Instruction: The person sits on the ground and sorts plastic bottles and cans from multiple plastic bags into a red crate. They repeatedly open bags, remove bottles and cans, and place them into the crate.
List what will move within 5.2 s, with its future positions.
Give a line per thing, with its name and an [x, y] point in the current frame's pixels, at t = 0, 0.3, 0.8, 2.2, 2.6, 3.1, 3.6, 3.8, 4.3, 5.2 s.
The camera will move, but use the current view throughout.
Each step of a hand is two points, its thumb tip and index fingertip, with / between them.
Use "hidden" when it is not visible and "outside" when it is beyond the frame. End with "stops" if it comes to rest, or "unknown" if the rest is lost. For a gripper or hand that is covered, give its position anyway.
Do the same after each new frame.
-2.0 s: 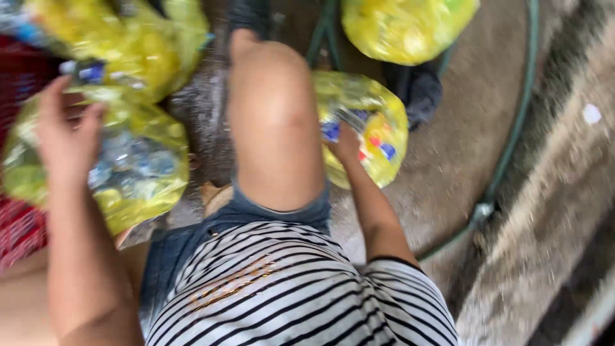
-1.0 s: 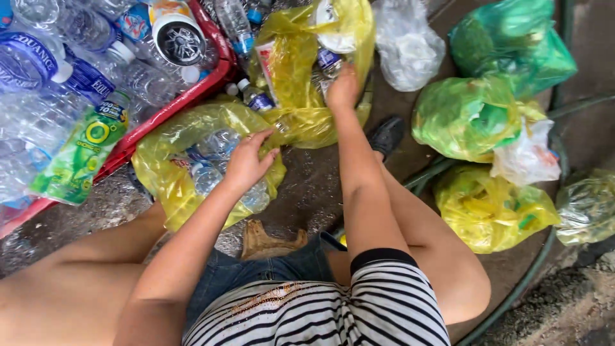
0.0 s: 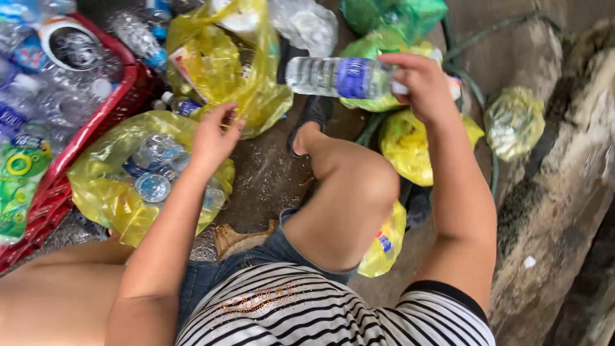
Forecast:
small clear water bottle with purple label: [341, 77] [424, 196] [370, 195] hidden hidden hidden hidden hidden hidden hidden
clear Aquanice bottle with purple label: [187, 107] [187, 107] [187, 107] [187, 107] [205, 80] [155, 70] [79, 189] [39, 185] [11, 172] [35, 144]
yellow plastic bag of mixed containers: [231, 65] [231, 65] [231, 65] [241, 56] [234, 55] stops
bottle with orange and white label: [72, 43] [72, 43] [72, 43] [72, 43] [72, 43] [72, 43] [72, 43] [72, 43] [105, 30] hidden
left hand: [241, 122]/[233, 104] [188, 114]/[182, 95] [211, 126]/[204, 110] [283, 154]/[280, 140] [275, 152]/[272, 138] [208, 117]/[154, 88] [97, 218]/[107, 194] [63, 212]/[23, 193] [3, 183]/[23, 178] [79, 142]/[2, 138]
right hand: [398, 78]/[380, 65] [467, 215]/[455, 199] [365, 223]/[381, 204] [254, 89]/[253, 89] [228, 100]/[223, 74] [195, 101]/[183, 74] [106, 90]/[133, 117] [84, 79]/[90, 95] [80, 91]/[60, 62] [181, 137]/[155, 116]

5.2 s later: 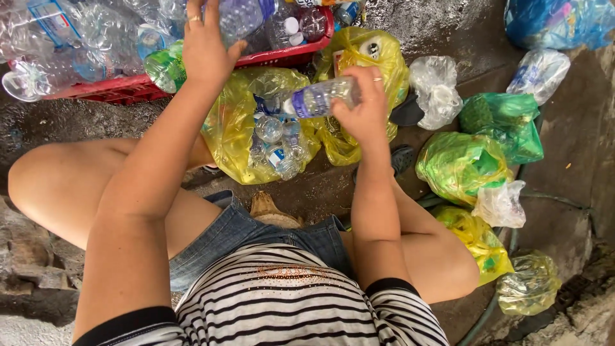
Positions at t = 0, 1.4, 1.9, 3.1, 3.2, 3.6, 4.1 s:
clear Aquanice bottle with purple label: [238, 17] [240, 43] stops
pink C2 tea bottle with red cap: [339, 62] [337, 86] [335, 75] [307, 116] [298, 121] [302, 95] [258, 91]
yellow plastic bag of clear bottles: [259, 125] [259, 125] [259, 125] [254, 119] [254, 116] [258, 113] [266, 115]
left hand: [242, 43]/outside [279, 138]/[269, 138] [284, 132]/[276, 118] [227, 130]/[225, 115] [217, 114]/[218, 103] [215, 107]/[216, 91] [258, 113]/[253, 99]
right hand: [337, 100]/[344, 73] [338, 108]/[349, 101] [341, 110]/[339, 103] [318, 121]/[324, 83] [310, 125]/[317, 90] [301, 105]/[316, 83] [322, 91]/[325, 77]

